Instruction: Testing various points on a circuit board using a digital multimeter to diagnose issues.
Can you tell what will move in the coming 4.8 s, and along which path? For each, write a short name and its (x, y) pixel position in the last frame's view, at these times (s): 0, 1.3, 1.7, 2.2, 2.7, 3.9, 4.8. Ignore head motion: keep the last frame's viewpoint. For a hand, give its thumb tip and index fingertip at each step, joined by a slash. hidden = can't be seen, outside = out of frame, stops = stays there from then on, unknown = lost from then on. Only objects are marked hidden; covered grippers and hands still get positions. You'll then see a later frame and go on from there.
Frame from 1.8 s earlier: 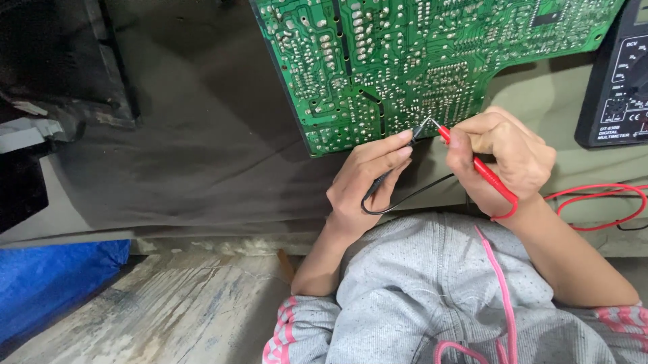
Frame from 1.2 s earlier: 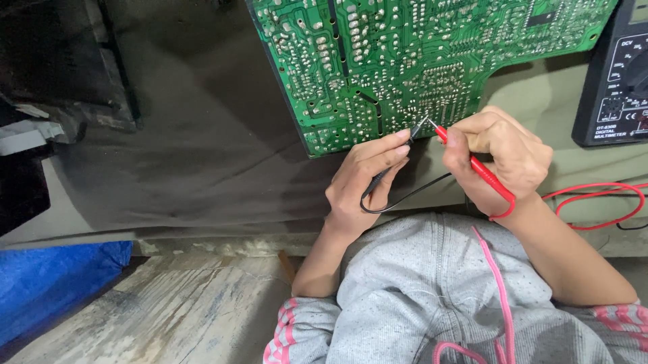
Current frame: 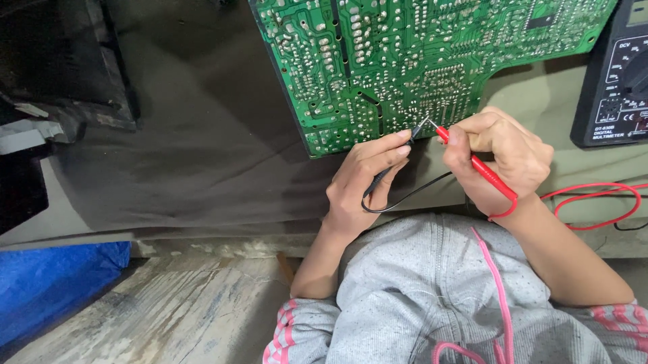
red multimeter probe: (477, 165) (502, 166) (497, 166) (494, 164) (494, 164) (493, 164) (522, 176)
black multimeter probe: (395, 160) (409, 166) (409, 162) (410, 156) (411, 157) (414, 157) (411, 167)
left hand: (403, 161)/(406, 151) (420, 170)/(420, 160) (418, 169)/(420, 156) (413, 167)/(425, 152) (414, 167)/(426, 151) (416, 165)/(425, 152) (420, 172)/(417, 161)
right hand: (463, 122)/(477, 157) (485, 122)/(496, 155) (480, 123)/(485, 154) (481, 121)/(487, 155) (478, 120)/(489, 157) (481, 121)/(493, 159) (505, 126)/(513, 169)

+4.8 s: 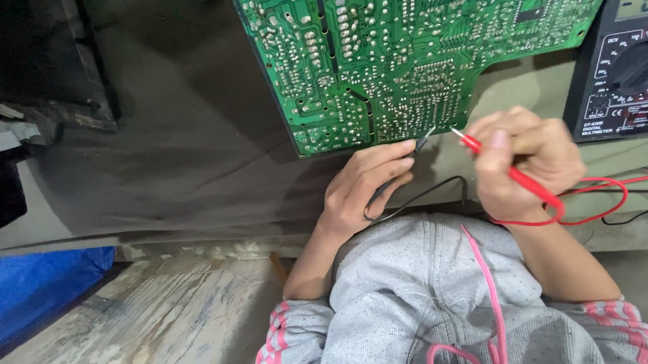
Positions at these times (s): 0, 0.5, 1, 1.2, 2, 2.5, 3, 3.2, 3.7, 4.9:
red multimeter probe: (512, 174) (528, 155) (535, 154) (525, 156) (520, 155) (518, 153) (515, 152) (514, 152) (486, 165) (482, 169)
black multimeter probe: (401, 166) (434, 193) (426, 174) (427, 170) (430, 164) (430, 163) (427, 162) stops
left hand: (411, 171)/(407, 161) (453, 208)/(442, 186) (441, 192)/(426, 174) (442, 192)/(431, 171) (444, 172)/(439, 158) (444, 171)/(438, 156) (442, 169)/(434, 155) stops
right hand: (495, 124)/(504, 167) (483, 118)/(518, 120) (518, 98)/(516, 136) (504, 109)/(509, 143) (497, 109)/(510, 149) (491, 108)/(503, 144) (483, 111)/(499, 146) (483, 110)/(498, 145) (468, 129)/(482, 154) (468, 127)/(482, 156)

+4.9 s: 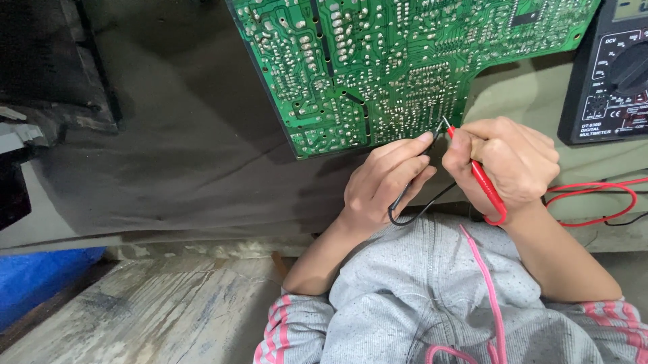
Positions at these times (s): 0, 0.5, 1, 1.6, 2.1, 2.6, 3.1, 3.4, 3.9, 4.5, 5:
red multimeter probe: (477, 169) (491, 174) (489, 169) (486, 168) (481, 170) (481, 170) (512, 160) (458, 151) (445, 148) (450, 151) (450, 152)
black multimeter probe: (417, 164) (417, 166) (418, 162) (419, 161) (418, 161) (419, 161) (372, 167) (375, 158) (376, 147) (379, 149) (381, 150)
left hand: (432, 167)/(425, 159) (431, 173)/(425, 159) (434, 164)/(427, 157) (434, 164)/(426, 154) (433, 165)/(425, 156) (434, 167)/(425, 156) (380, 175)/(376, 163) (387, 162)/(387, 149) (387, 156)/(384, 141) stops
right hand: (463, 127)/(476, 156) (480, 130)/(484, 157) (474, 126)/(481, 153) (475, 124)/(486, 160) (473, 129)/(477, 157) (476, 129)/(476, 159) (477, 124)/(491, 125) (430, 142)/(446, 127) (418, 121)/(430, 124) (425, 120)/(431, 125) (424, 120)/(432, 128)

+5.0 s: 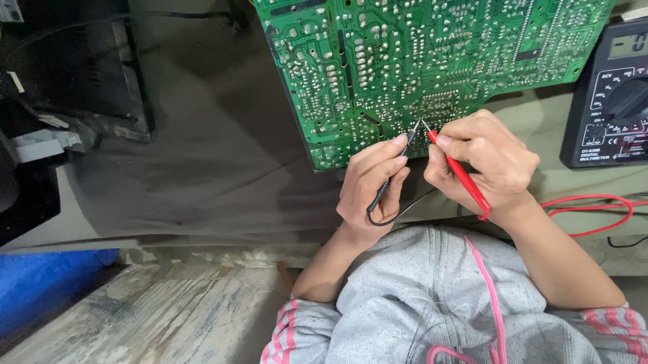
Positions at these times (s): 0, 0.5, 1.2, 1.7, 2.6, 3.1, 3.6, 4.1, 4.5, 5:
red multimeter probe: (458, 170) (460, 171) (466, 172) (467, 172) (463, 172) (462, 173) (461, 173) (462, 174) (461, 173) (476, 175)
black multimeter probe: (395, 166) (402, 169) (406, 171) (411, 171) (410, 170) (415, 170) (413, 170) (413, 171) (412, 170) (410, 174)
left hand: (403, 171)/(401, 160) (412, 171)/(407, 163) (422, 169)/(419, 162) (422, 174)/(418, 165) (426, 169)/(423, 161) (430, 167)/(428, 160) (429, 168)/(426, 161) (429, 168)/(427, 163) (428, 169)/(426, 163) (421, 177)/(420, 169)
right hand: (434, 140)/(441, 147) (437, 139)/(445, 150) (438, 143)/(446, 147) (445, 142)/(455, 150) (443, 139)/(447, 150) (445, 139)/(446, 151) (444, 141)/(445, 153) (442, 141)/(445, 152) (442, 141)/(444, 151) (454, 142)/(466, 152)

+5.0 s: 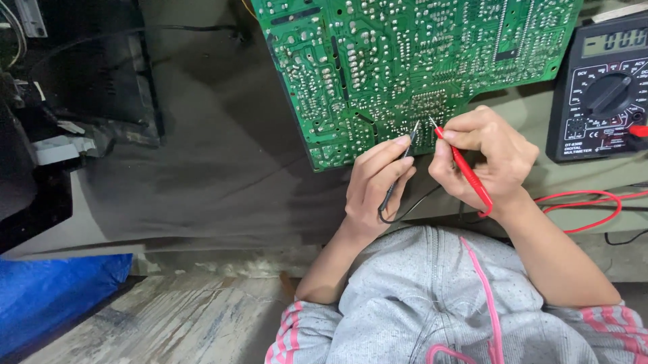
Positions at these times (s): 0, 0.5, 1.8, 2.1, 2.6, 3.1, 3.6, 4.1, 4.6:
left hand: (411, 168)/(409, 158) (413, 166)/(410, 157) (417, 165)/(415, 155) (416, 165)/(414, 155) (424, 157)/(421, 153) (424, 162)/(424, 155) (423, 169)/(422, 163) (420, 154)/(420, 148) (422, 155)/(423, 148)

